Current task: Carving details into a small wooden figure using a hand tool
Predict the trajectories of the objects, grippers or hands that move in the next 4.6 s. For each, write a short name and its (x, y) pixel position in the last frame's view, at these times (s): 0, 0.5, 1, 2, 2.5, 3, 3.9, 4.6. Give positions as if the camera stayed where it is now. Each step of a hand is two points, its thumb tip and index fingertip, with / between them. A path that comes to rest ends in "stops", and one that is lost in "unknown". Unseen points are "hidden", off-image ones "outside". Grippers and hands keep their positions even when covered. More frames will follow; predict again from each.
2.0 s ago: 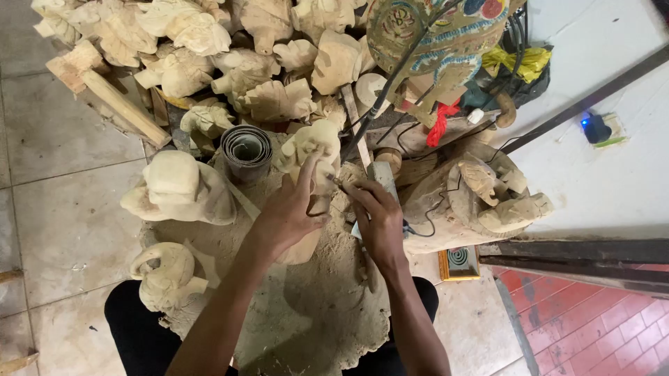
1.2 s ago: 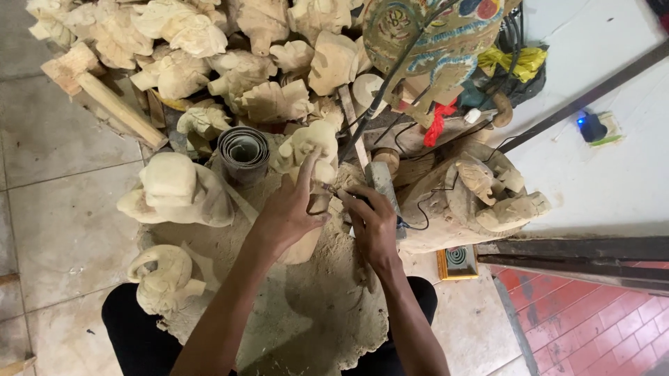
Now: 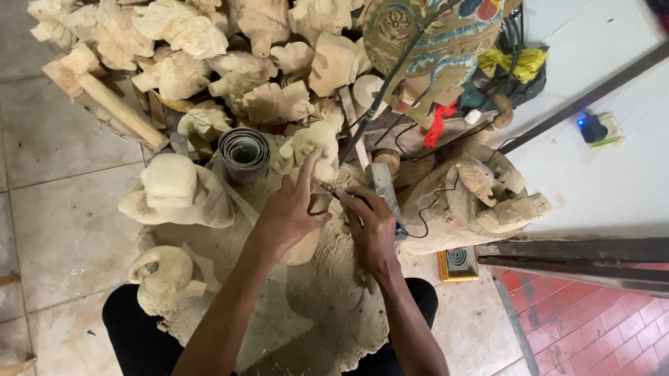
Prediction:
small pale wooden figure with round head: (307, 214) (308, 213) (303, 216) (302, 216) (301, 215) (296, 215) (294, 211) (307, 234)
black corded rotary carving tool: (360, 207) (358, 210) (352, 207) (353, 205) (348, 209) (346, 211) (344, 211) (363, 224)
left hand: (334, 217)/(317, 153) (333, 215)/(317, 152) (324, 218)/(316, 148) (319, 220)/(315, 151) (314, 221)/(319, 155) (312, 222)/(311, 152) (314, 221)/(307, 153) (332, 238)/(327, 175)
right hand: (346, 202)/(337, 194) (343, 203)/(336, 194) (343, 201)/(339, 194) (342, 197)/(340, 190) (341, 199)/(337, 191) (336, 203)/(334, 194) (332, 199)/(331, 189) (349, 216)/(347, 204)

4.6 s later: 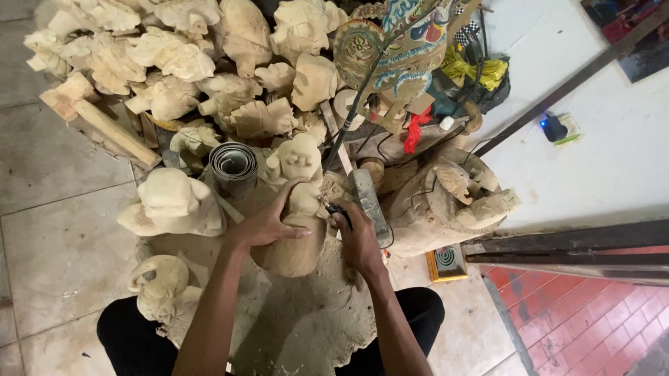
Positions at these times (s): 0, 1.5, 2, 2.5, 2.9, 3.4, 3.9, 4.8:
black corded rotary carving tool: (347, 220) (333, 219) (339, 217) (337, 218) stops
left hand: (318, 234)/(311, 178) (315, 223)/(295, 175) stops

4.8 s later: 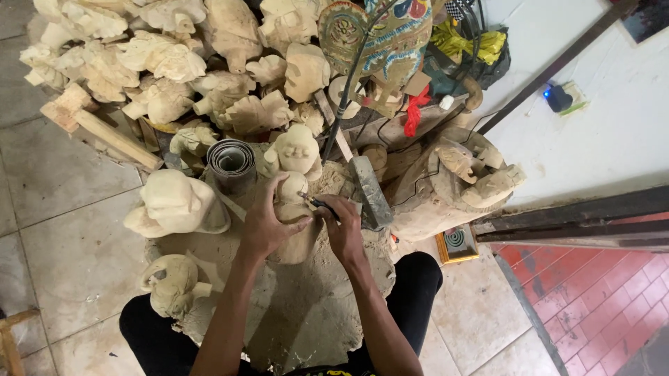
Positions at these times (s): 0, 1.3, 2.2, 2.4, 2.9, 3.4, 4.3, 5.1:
black corded rotary carving tool: (330, 210) (334, 207) (369, 214) (399, 220) (364, 207) (344, 201) (347, 207) (341, 210)
right hand: (321, 204)/(316, 196) (325, 197)/(323, 187) (358, 207)/(355, 203) (402, 221)/(406, 209) (348, 205)/(344, 193) (329, 200)/(324, 194) (330, 201)/(329, 194) (318, 202)/(315, 196)

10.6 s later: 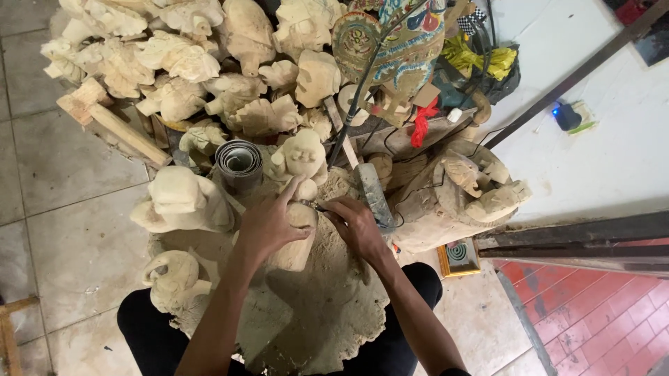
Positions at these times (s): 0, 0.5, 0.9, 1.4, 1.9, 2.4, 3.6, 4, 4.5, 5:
black corded rotary carving tool: (347, 216) (345, 217) (344, 218) (347, 215) (348, 213) (343, 215) (349, 223) (341, 222) (337, 210) (332, 213)
right hand: (323, 211)/(319, 205) (327, 214)/(323, 207) (326, 214)/(325, 208) (327, 211)/(326, 206) (328, 209)/(326, 202) (321, 211)/(321, 205) (335, 225)/(339, 207) (328, 224)/(330, 206) (327, 211)/(331, 197) (324, 214)/(327, 199)

